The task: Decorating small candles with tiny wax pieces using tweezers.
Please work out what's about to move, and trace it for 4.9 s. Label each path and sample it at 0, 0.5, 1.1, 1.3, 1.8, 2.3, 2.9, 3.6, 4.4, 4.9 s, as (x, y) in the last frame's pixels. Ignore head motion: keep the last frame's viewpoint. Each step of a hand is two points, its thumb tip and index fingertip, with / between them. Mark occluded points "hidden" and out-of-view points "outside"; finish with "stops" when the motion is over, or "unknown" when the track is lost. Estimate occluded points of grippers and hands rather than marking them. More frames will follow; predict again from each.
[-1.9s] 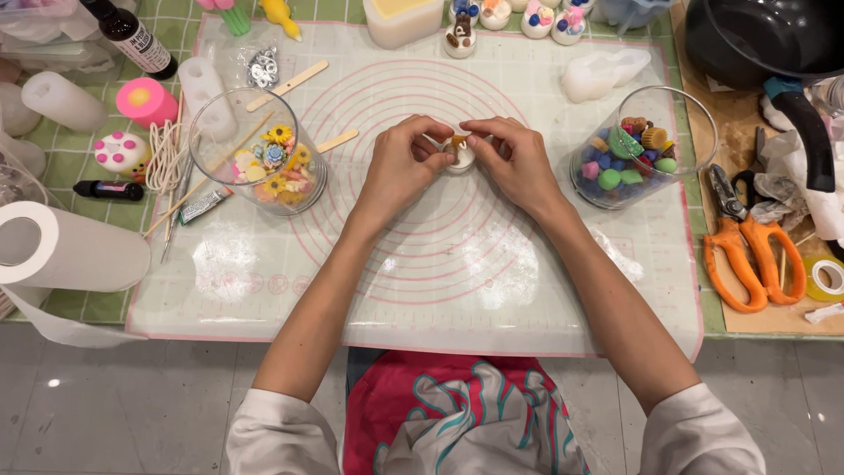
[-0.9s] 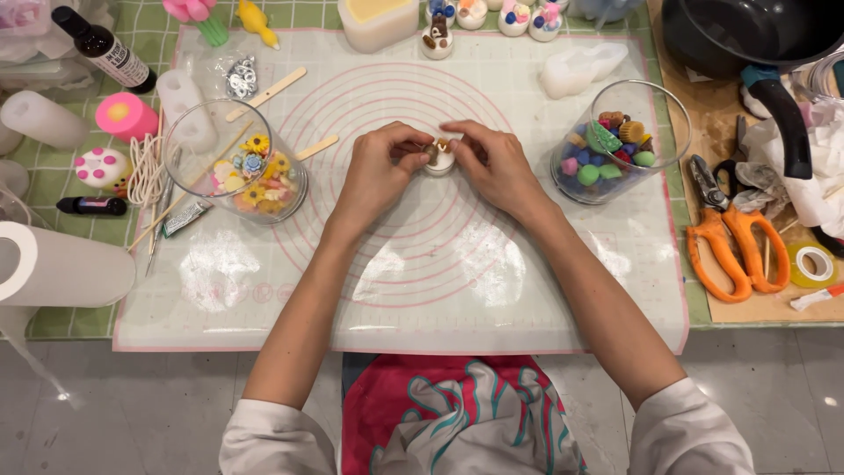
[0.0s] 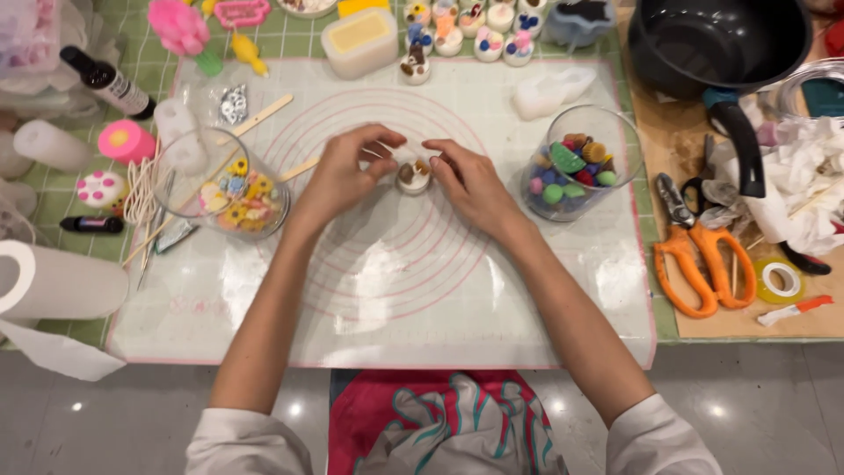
glass of multicolored wax fruit pieces: (575, 166) (575, 166) (575, 166) (575, 166) (575, 166) (575, 166) (575, 166) (575, 166) (589, 192) (591, 194)
left hand: (397, 167)/(404, 143) (572, 147)/(587, 145) (559, 136)/(564, 134) (551, 139)/(560, 130) (560, 139)/(570, 132) (566, 154)/(575, 147) (543, 147)/(564, 138) (550, 113)/(565, 94) (571, 162)/(587, 137) (557, 185)/(560, 183)
right hand: (432, 164)/(424, 146) (423, 162)/(416, 143) (417, 158)/(412, 143) (417, 159)/(413, 147) (416, 157)/(411, 143) (414, 159)/(416, 138) (415, 157)/(419, 152) (431, 174)/(430, 154) (548, 231)/(619, 146) (540, 230)/(618, 147)

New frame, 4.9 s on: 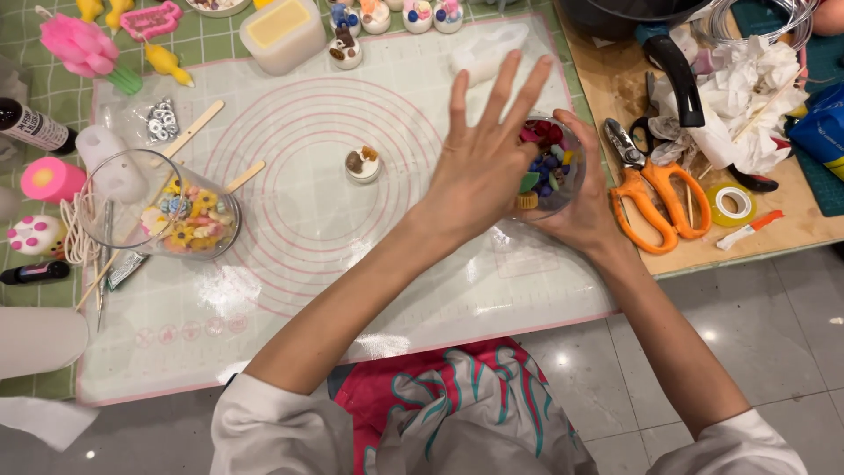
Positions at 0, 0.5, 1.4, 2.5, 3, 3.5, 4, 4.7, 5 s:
glass of multicolored wax fruit pieces: (541, 166) (541, 167) (549, 166) (544, 142) (517, 154) stops
tiny dark brown wax piece: hidden hidden hidden (502, 129) (344, 190) (354, 201) (368, 182) stops
left hand: (509, 161)/(511, 158) (515, 172)/(515, 181) (525, 145)/(524, 142) (493, 141)/(495, 136) (337, 198)/(343, 197) (334, 192)/(343, 190) (310, 147)/(322, 147) stops
right hand: (501, 210)/(561, 113) (503, 211)/(561, 119) (501, 207)/(565, 114) (513, 196)/(579, 106) (451, 216)/(440, 195) (364, 209)/(357, 190) (376, 190)/(370, 174) (377, 186)/(376, 176) (382, 188)/(375, 181)

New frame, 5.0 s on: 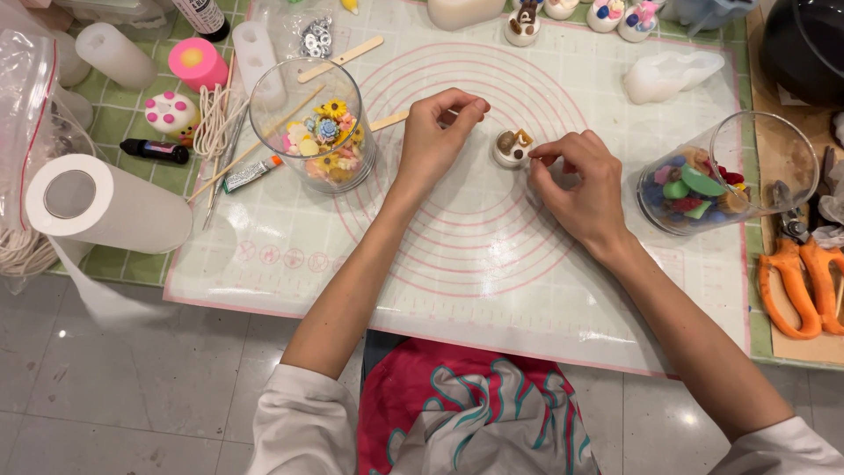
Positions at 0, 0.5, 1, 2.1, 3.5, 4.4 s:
left hand: (482, 105)/(488, 109) (485, 113)/(489, 115) (490, 117)/(492, 117) (499, 147)/(506, 124) (506, 169)/(510, 131) (506, 168)/(509, 131)
right hand: (537, 164)/(534, 155) (534, 167)/(524, 152) (542, 162)/(533, 152) (517, 178)/(527, 123) (533, 153)/(526, 142) (521, 158)/(531, 138)

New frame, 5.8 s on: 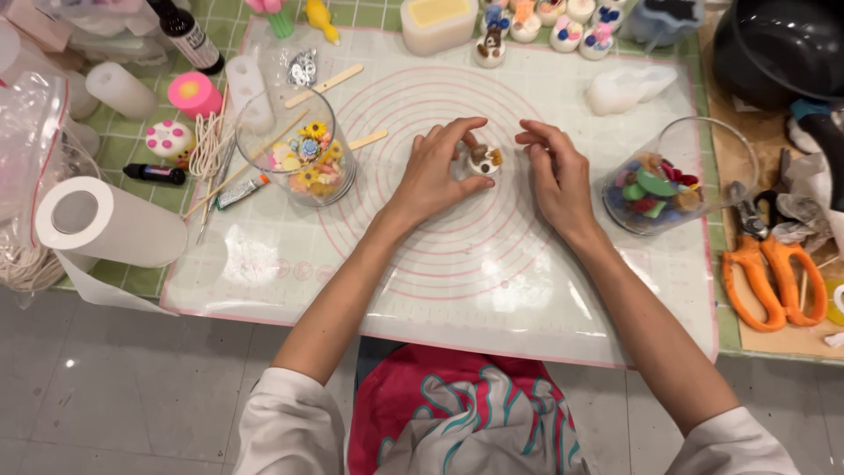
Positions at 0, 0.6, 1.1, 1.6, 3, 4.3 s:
small white candle with brown toppings: (484, 160) (539, 38) (537, 42) (541, 59) stops
glass of multicolored wax fruit pieces: (670, 181) (670, 181) (670, 181) (670, 181) (704, 163) (726, 170)
glass of wax flowers: (301, 149) (301, 149) (301, 149) (301, 149) (386, 84) (363, 84)
left hand: (488, 187)/(486, 123) (534, 62)/outside (523, 56)/(542, 4) (410, 22)/outside (412, 82)/outside (404, 177)/(458, 156)
right hand: (537, 147)/(525, 123) (570, 127)/(557, 113) (568, 128)/(555, 115) (559, 133)/(542, 131) (672, 182)/(787, 90) (428, 242)/(420, 185)

